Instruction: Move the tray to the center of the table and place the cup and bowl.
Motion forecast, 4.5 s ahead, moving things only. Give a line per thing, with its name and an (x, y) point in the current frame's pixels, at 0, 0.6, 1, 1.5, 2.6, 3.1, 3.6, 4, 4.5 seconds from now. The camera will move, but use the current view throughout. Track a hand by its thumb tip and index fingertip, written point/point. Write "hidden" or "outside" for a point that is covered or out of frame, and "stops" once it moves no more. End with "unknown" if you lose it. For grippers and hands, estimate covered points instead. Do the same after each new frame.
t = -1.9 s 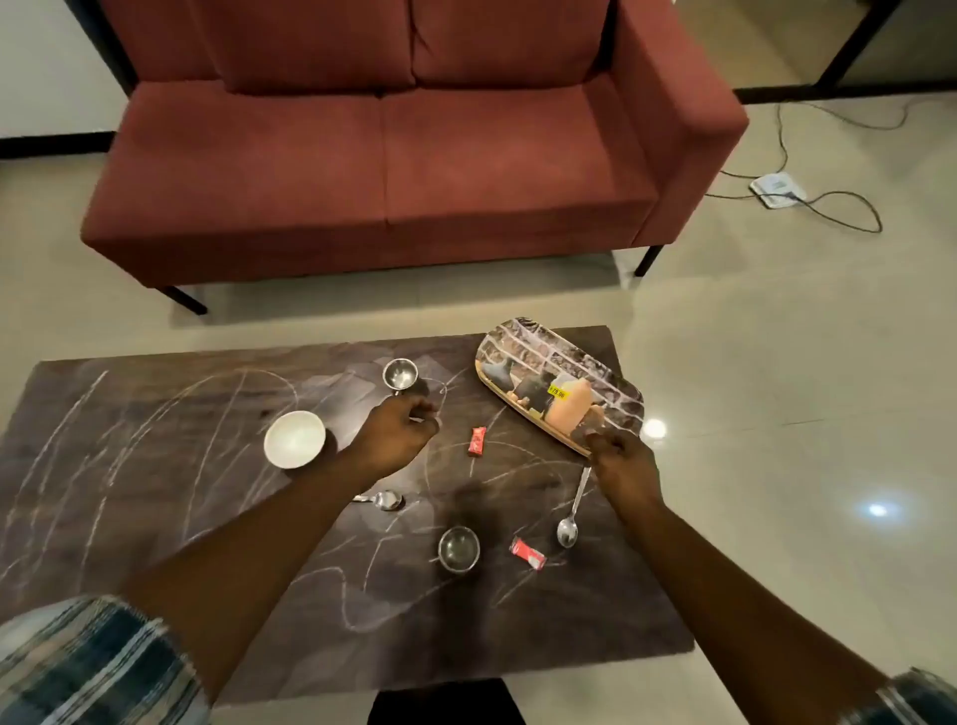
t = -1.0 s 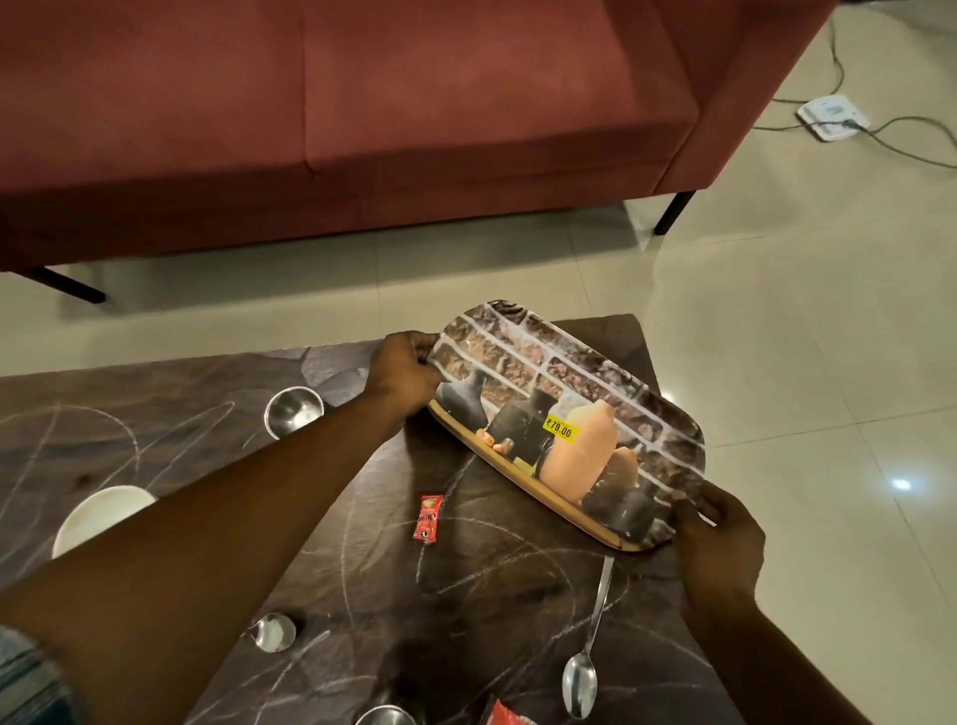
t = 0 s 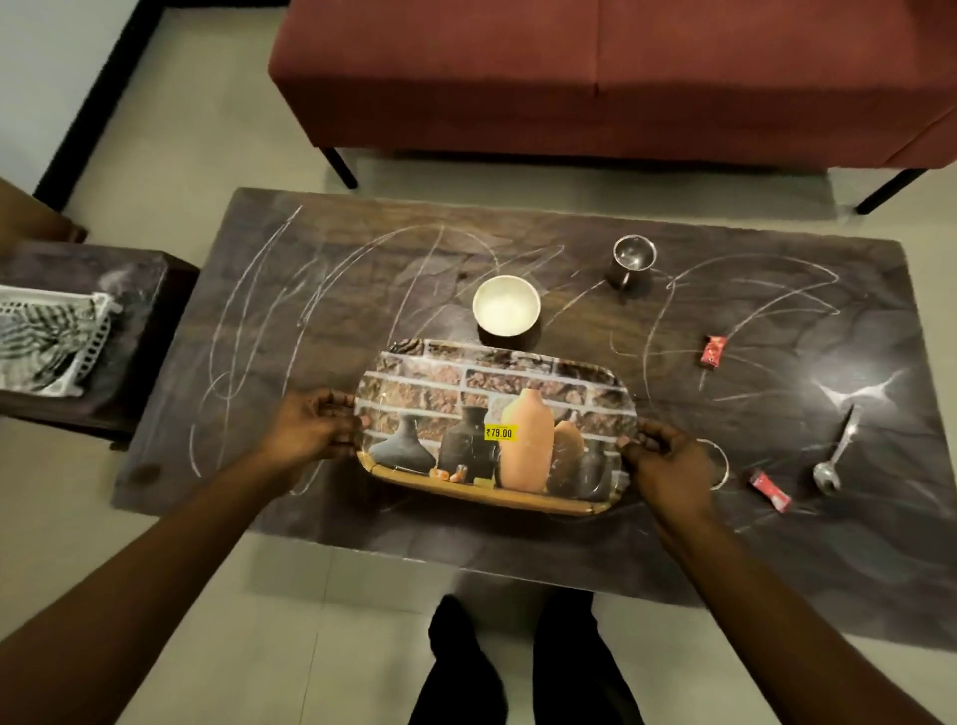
printed serving tray: (495, 428) (474, 458) stops
small steel cup: (709, 465) (709, 465) (709, 465) (709, 465) (417, 411) (403, 407) stops
left hand: (362, 434)/(360, 418) (360, 462)/(359, 447) (379, 439)/(373, 419) (682, 434)/(683, 411) (398, 422)/(401, 409) (384, 415)/(387, 403) (456, 315)/(455, 297) (599, 249)/(590, 231) (612, 276)/(629, 254)
right hand: (620, 447)/(625, 429) (590, 468)/(593, 449) (600, 469)/(605, 459) (730, 490)/(742, 482) (418, 441)/(419, 392) (403, 435)/(410, 388) (553, 337)/(570, 294) (637, 290)/(666, 244) (630, 286)/(638, 248)

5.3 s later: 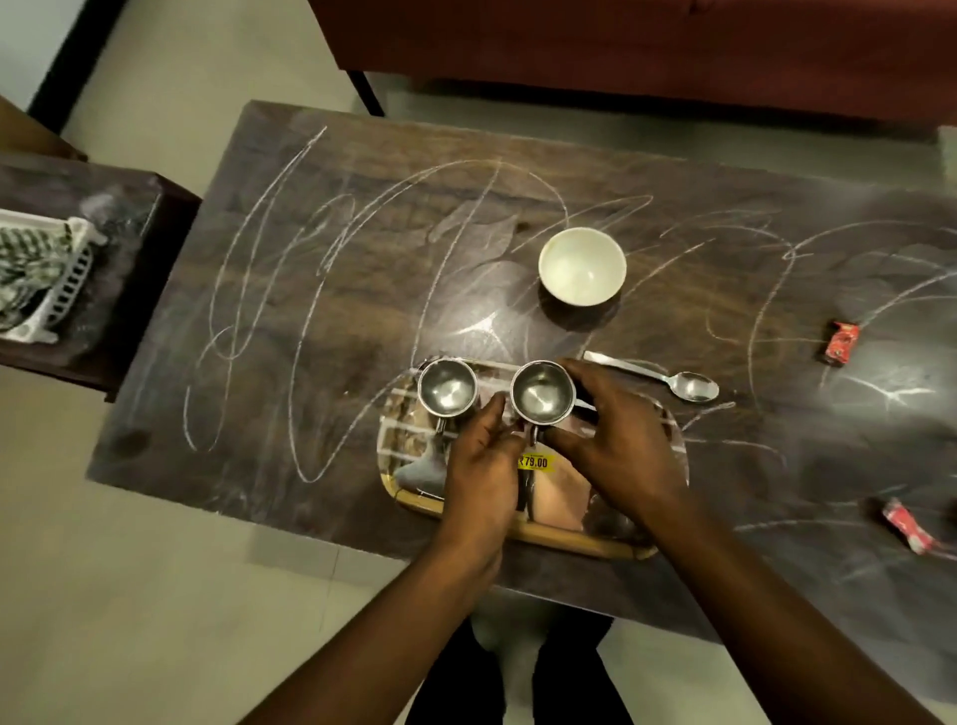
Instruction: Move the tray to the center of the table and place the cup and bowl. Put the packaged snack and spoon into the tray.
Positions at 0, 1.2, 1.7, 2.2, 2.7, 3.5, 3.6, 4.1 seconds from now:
small steel cup: (541, 395) (520, 398) stops
white bowl: (582, 268) (582, 268) (582, 266) (561, 263) (464, 491) (470, 473) (470, 473) (483, 470)
left hand: (517, 440)/(536, 390) (486, 417)/(500, 388) (528, 286)/(533, 268) (504, 255)/(522, 246) (414, 484)/(425, 458) (424, 460)/(433, 440) (425, 460)/(431, 440) (558, 360)/(569, 341)
right hand: (534, 428)/(546, 365) (582, 386)/(585, 320) (611, 285)/(618, 262) (611, 279)/(609, 253) (511, 490)/(513, 477) (511, 478)/(513, 467) (510, 478)/(514, 467) (724, 427)/(723, 429)

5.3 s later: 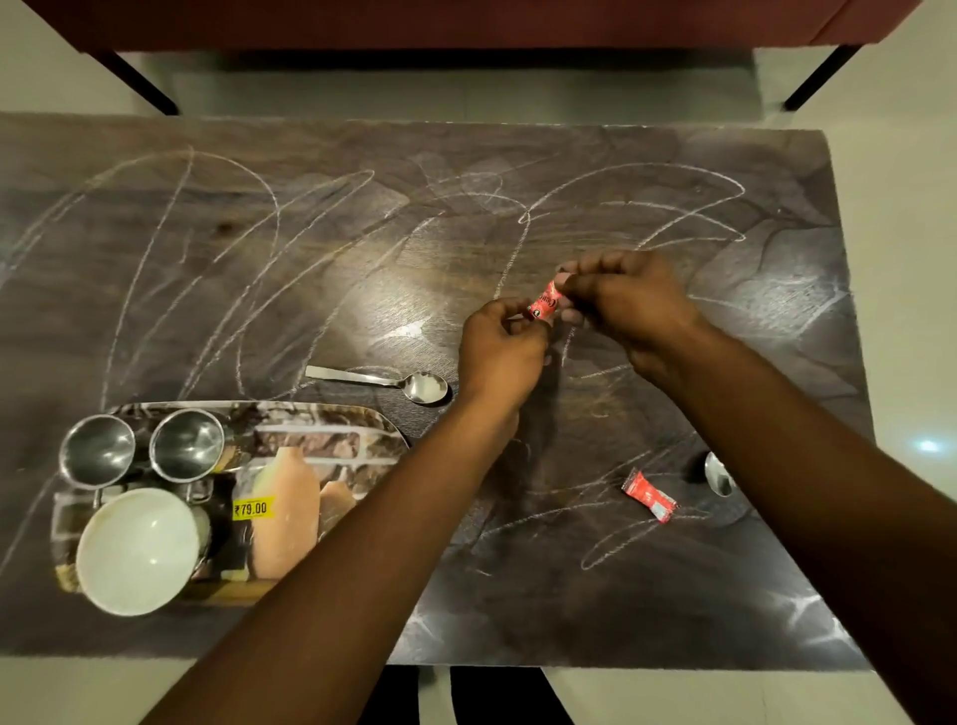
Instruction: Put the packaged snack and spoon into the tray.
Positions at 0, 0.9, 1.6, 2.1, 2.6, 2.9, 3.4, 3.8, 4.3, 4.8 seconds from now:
red snack packet: (547, 300) (290, 461) (295, 456) stops
red snack packet: (649, 496) (649, 496) (649, 496) (649, 496) (657, 505) (651, 490) (497, 461) (338, 463) (333, 464) (322, 463)
left hand: (539, 327)/(529, 306) (281, 427)/(307, 428) (289, 415)/(299, 411) (494, 444)/(514, 410) (619, 509)/(635, 495) (626, 483)/(639, 470) (475, 425)/(483, 417) (326, 428)/(340, 426) (334, 430)/(339, 424) (311, 364)/(332, 342)
right hand: (565, 287)/(563, 282) (301, 489)/(294, 498) (308, 478)/(305, 494) (484, 490)/(488, 491) (665, 537)/(666, 516) (671, 505)/(664, 495) (498, 490)/(498, 481) (353, 491)/(338, 497) (357, 486)/(350, 492) (420, 408)/(434, 412)

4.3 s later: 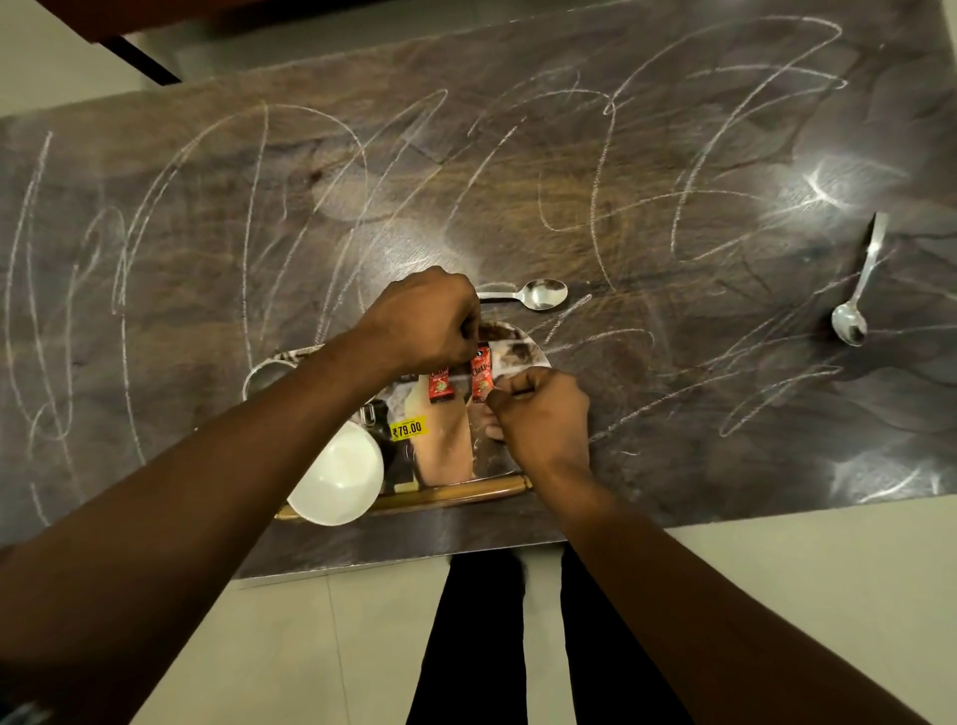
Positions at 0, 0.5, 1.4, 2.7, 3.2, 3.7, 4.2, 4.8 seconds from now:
steel spoon: (513, 294) (513, 294) (518, 387) (479, 421) stops
steel spoon: (861, 284) (861, 284) (861, 284) (861, 284) (861, 284) (866, 278) (703, 361) (509, 459)
left hand: (468, 345)/(469, 341) (436, 287)/(448, 265) (484, 395)/(474, 385) (450, 424)/(445, 421) (663, 347)/(649, 339) (825, 279)/(846, 244) (694, 344)/(692, 339) (467, 457)/(477, 451)
right hand: (497, 394)/(495, 399) (553, 307)/(566, 309) (572, 378)/(572, 372) (535, 410)/(538, 409) (852, 319)/(854, 334) (840, 328)/(841, 334) (730, 374)/(729, 372) (554, 452)/(564, 457)

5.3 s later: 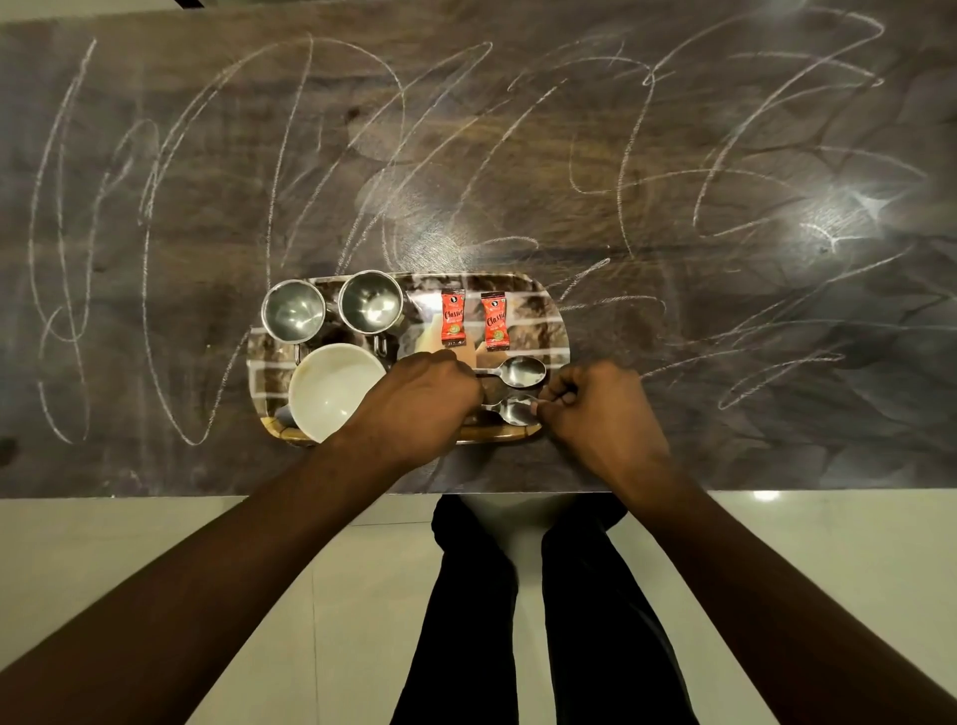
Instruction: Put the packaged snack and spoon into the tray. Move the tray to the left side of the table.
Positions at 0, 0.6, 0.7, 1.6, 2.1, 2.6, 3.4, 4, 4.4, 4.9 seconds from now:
printed serving tray: (408, 356) (408, 356) (408, 356) (401, 356) (205, 255) (57, 188) (56, 250) (49, 248) (35, 258) (35, 258)
small steel cup: (293, 312) (293, 312) (291, 312) (276, 311) outside outside outside outside stops
small steel cup: (371, 302) (371, 302) (371, 302) (357, 295) (94, 172) outside outside outside stops
white bowl: (333, 390) (333, 390) (333, 390) (325, 394) (107, 323) (19, 247) (43, 280) stops
red snack packet: (453, 317) (453, 317) (453, 317) (438, 307) (225, 165) (19, 106) (13, 197) stops
red snack packet: (495, 320) (495, 320) (495, 320) (487, 304) (289, 145) (54, 62) (23, 158) stops
steel spoon: (492, 371) (492, 371) (492, 371) (479, 357) (316, 216) (99, 102) (56, 169) stops
steel spoon: (493, 408) (484, 408) (484, 408) (481, 395) (337, 262) (142, 125) (91, 169) stops
left hand: (435, 412)/(457, 411) (442, 354)/(439, 363) (320, 265)/(331, 280) (246, 387)/(234, 362) (10, 370)/(3, 349) outside (52, 391)/(58, 395) (56, 394)/(54, 401) outside unknown
right hand: (540, 405)/(542, 408) (550, 376)/(566, 393) (573, 352)/(583, 375) (544, 329)/(548, 318) (387, 145)/(372, 139) (114, 21)/(92, 7) (45, 105)/(32, 96) (28, 100)/(23, 91) outside unknown

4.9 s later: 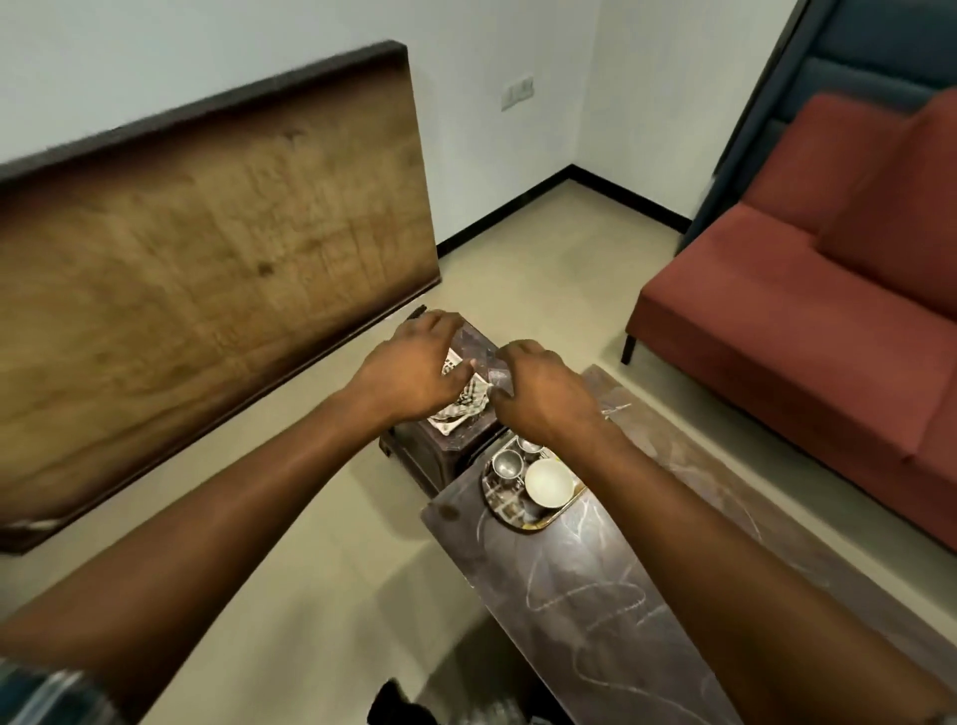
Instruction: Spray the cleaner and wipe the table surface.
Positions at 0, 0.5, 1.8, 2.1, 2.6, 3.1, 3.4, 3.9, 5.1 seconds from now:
white spray bottle with black nozzle: (417, 312) (417, 312) (417, 340) (415, 336) (459, 266) (534, 440) outside outside outside
checkered cloth: (467, 398) (467, 398) (450, 390) (452, 365) (518, 350) outside outside outside outside
left hand: (469, 361)/(459, 318) (334, 365)/(335, 326) (409, 352)/(432, 322) (428, 331)/(444, 315) (482, 256)/(512, 265) (649, 523)/(643, 520) outside outside outside
right hand: (495, 389)/(501, 356) (394, 409)/(418, 383) (436, 396)/(445, 396) (445, 369)/(457, 353) (502, 324)/(518, 329) outside outside outside outside

